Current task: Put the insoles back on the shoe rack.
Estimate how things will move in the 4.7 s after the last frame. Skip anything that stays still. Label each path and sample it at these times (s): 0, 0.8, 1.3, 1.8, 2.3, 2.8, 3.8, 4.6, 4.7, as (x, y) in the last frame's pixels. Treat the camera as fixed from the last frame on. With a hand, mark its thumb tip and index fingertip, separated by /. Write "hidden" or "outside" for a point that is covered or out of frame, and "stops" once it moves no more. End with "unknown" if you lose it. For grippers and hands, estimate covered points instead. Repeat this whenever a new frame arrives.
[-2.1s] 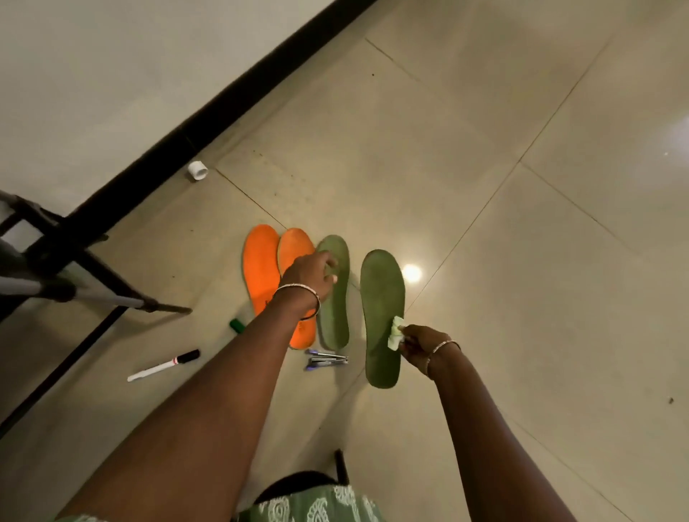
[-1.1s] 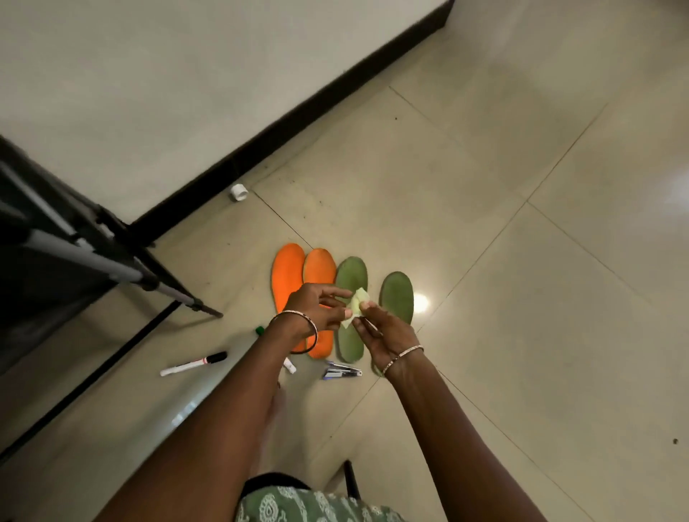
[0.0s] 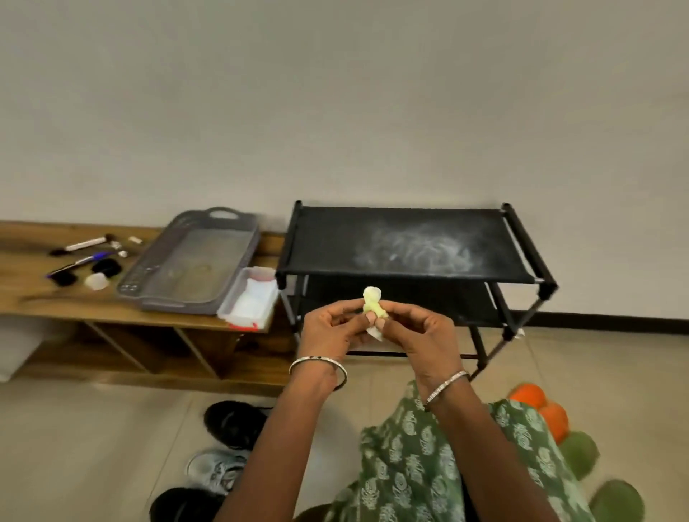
crumpled yellow-green wet wipe: (374, 308) (242, 301) stops
orange insole: (526, 397) (526, 397) (526, 397) (526, 397) (526, 397) (526, 397) (522, 400) (532, 359) (523, 360)
orange insole: (553, 421) (553, 421) (553, 421) (553, 421) (553, 421) (553, 421) (539, 419) (572, 380) (567, 379)
left hand: (373, 320)/(369, 303) (240, 294)/(233, 294) (292, 301)/(297, 301) (477, 327)/(486, 327) (528, 379)/(531, 385) (504, 412)/(503, 417) (511, 407)/(509, 403) (520, 361)/(516, 358) (511, 360)/(505, 356)
right hand: (379, 323)/(380, 304) (293, 304)/(289, 298) (336, 307)/(334, 302) (503, 333)/(503, 329) (575, 416)/(575, 412) (538, 469)/(533, 469) (520, 442)/(530, 445) (569, 398)/(577, 398) (570, 396)/(573, 396)

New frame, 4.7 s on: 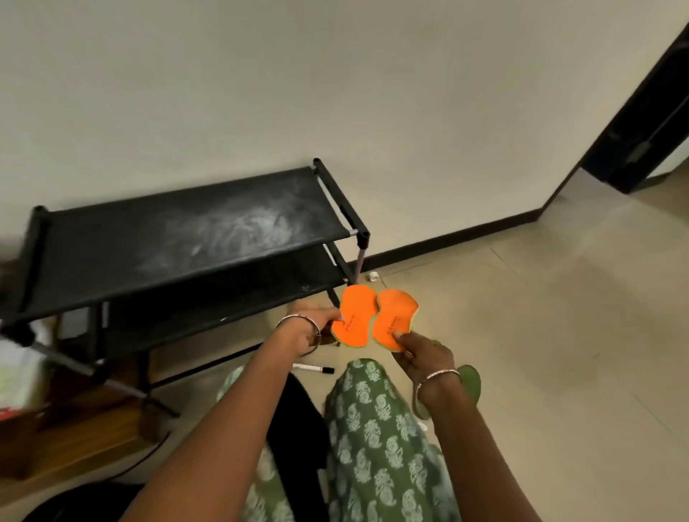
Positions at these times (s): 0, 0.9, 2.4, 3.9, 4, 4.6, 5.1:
orange insole: (355, 315) (139, 328) (138, 330) hidden hidden hidden hidden
orange insole: (394, 319) (175, 317) (168, 317) hidden hidden hidden hidden
green insole: (426, 355) (426, 355) (426, 355) (426, 355) (426, 355) (428, 374) (430, 354)
green insole: (468, 384) (468, 384) (468, 384) (468, 384) (468, 384) (458, 395) (457, 377)
left hand: (343, 322)/(334, 321) (124, 334)/(126, 332) (120, 334)/(122, 333) (409, 353)/(409, 357) (405, 364)/(403, 368) (423, 386)/(415, 387) (422, 360)/(417, 358)
right hand: (395, 337)/(398, 335) (189, 330)/(198, 321) (182, 322)/(191, 312) (452, 415)/(450, 415) (453, 425)/(450, 428) (451, 422)/(463, 430) (449, 403)/(455, 406)

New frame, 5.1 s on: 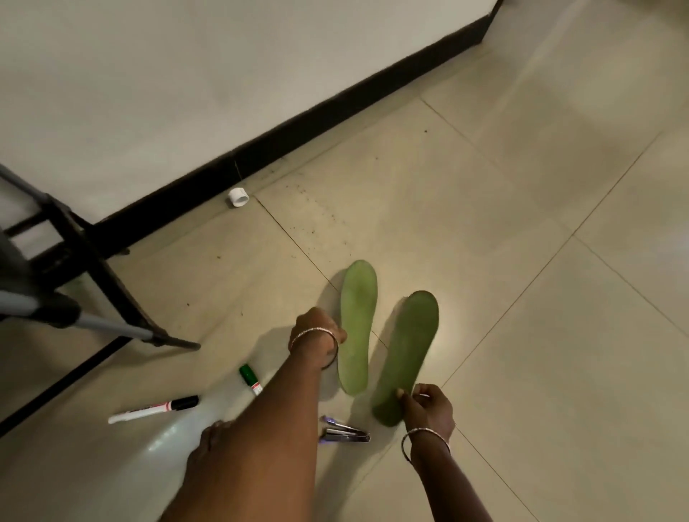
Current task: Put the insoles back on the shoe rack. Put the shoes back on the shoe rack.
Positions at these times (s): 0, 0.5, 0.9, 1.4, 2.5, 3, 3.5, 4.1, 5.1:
green insole: (356, 326) (258, 338) hidden hidden outside stops
green insole: (407, 355) (332, 327) outside hidden outside stops
left hand: (345, 337)/(337, 333) (239, 365)/(220, 365) unknown
right hand: (401, 393)/(410, 397) (342, 376)/(357, 371) outside unknown

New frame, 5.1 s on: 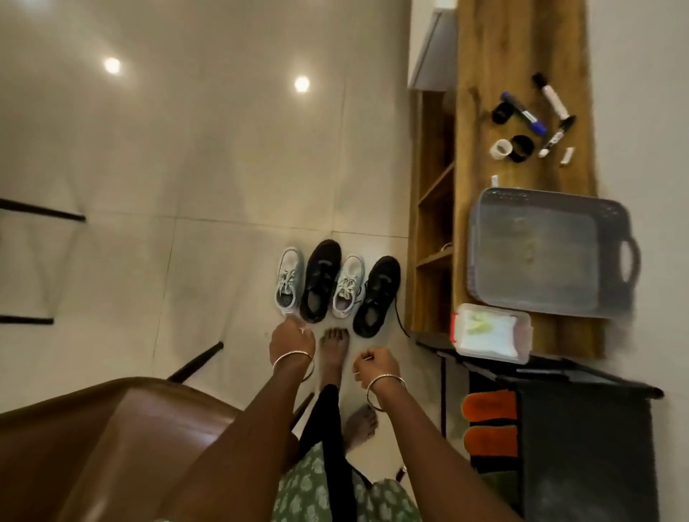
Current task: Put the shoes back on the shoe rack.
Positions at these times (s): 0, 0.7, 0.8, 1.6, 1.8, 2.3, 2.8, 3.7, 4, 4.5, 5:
black sneaker: (320, 280) (320, 280) (320, 279) (298, 245) (310, 258) (348, 282) (347, 293) (402, 353) (543, 394) (631, 473) (604, 452)
black sneaker: (377, 296) (377, 296) (377, 296) (377, 296) (377, 296) (378, 295) (375, 307) (457, 387) (581, 466) outside outside
white and blue sneaker: (348, 285) (348, 285) (347, 285) (319, 282) (317, 283) stops
left hand: (303, 330)/(300, 328) (314, 324)/(309, 308) (314, 323)/(310, 311) (297, 288)/(292, 290) (308, 301)/(303, 300) (345, 312)/(338, 312) (346, 324)/(338, 322) (398, 458)/(383, 436) (503, 505)/(496, 484) outside/(596, 496) (561, 503)/(562, 478)
right hand: (358, 364)/(353, 370) (332, 318)/(339, 307) (332, 319)/(340, 309) (310, 312)/(310, 308) (323, 322)/(324, 307) (352, 335)/(365, 323) (358, 339)/(363, 342) (439, 480)/(447, 486) outside outside outside

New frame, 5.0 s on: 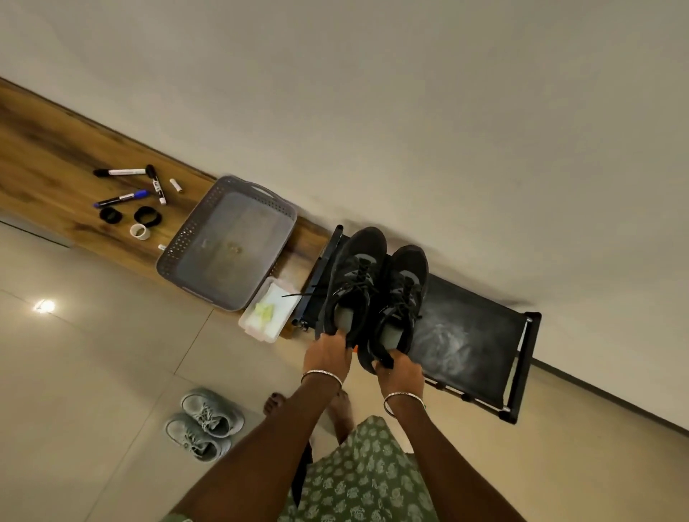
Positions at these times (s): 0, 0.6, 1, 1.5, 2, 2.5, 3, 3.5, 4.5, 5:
white and blue sneaker: (196, 438) (196, 438) (196, 438) (196, 438) (193, 438) (213, 441) (199, 447) (192, 402) (488, 326) (455, 312)
white and blue sneaker: (212, 413) (212, 413) (212, 413) (212, 413) (211, 410) (234, 411) (217, 409) (252, 373) (542, 352) (500, 332)
left hand: (348, 346)/(342, 332) (208, 408)/(202, 392) (162, 479)/(147, 475) (202, 468)/(188, 470) (225, 457)/(218, 454) (215, 457)/(215, 454) (195, 478)/(191, 469) (181, 444)/(178, 414) (482, 387)/(487, 356) (448, 376)/(450, 356)
right hand: (376, 363)/(382, 358) (251, 398)/(249, 380) (191, 425)/(192, 420) (211, 432)/(213, 427) (232, 430)/(233, 425) (240, 420)/(245, 415) (222, 431)/(228, 422) (275, 414)/(272, 405) (556, 409)/(551, 387) (509, 388)/(505, 378)

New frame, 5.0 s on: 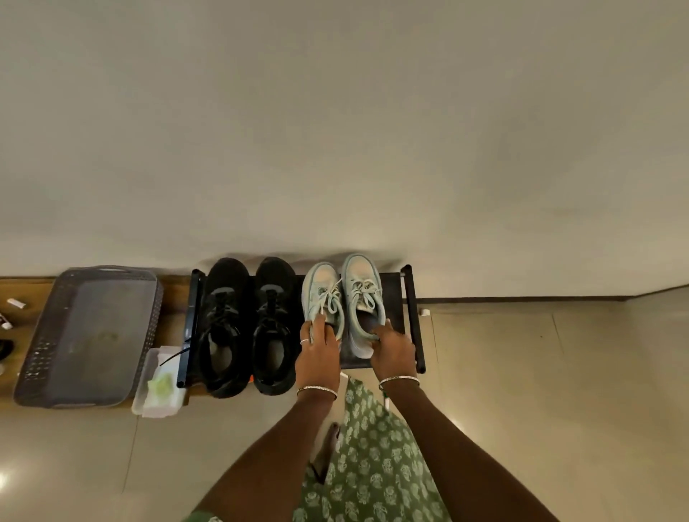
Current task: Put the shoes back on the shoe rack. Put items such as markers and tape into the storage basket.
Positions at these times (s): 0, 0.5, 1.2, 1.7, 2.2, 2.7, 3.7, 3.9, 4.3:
white and blue sneaker: (322, 301) (324, 307) (337, 337) stops
white marker with black cap: (350, 377) (350, 377) (350, 377) (350, 377) (350, 377) (356, 379) (390, 414) (410, 422) (434, 419)
white marker with green cap: (388, 403) (388, 403) (388, 403) (388, 403) (388, 403) (390, 402) (409, 420) (431, 427) (468, 438)
left hand: (328, 365)/(324, 345) (331, 382)/(326, 365) (348, 387)/(355, 371) (413, 429)/(415, 414) (391, 396)/(391, 387) (353, 389)/(355, 383) (396, 406)/(397, 408) (414, 423)/(415, 418) (438, 429)/(440, 417)
right hand: (379, 349)/(373, 342) (374, 363)/(371, 353) (425, 422)/(417, 411) (467, 497)/(460, 484) (429, 441)/(423, 434) (394, 414)/(397, 413) (399, 431)/(405, 435) (420, 440)/(425, 447) (450, 465)/(462, 471)

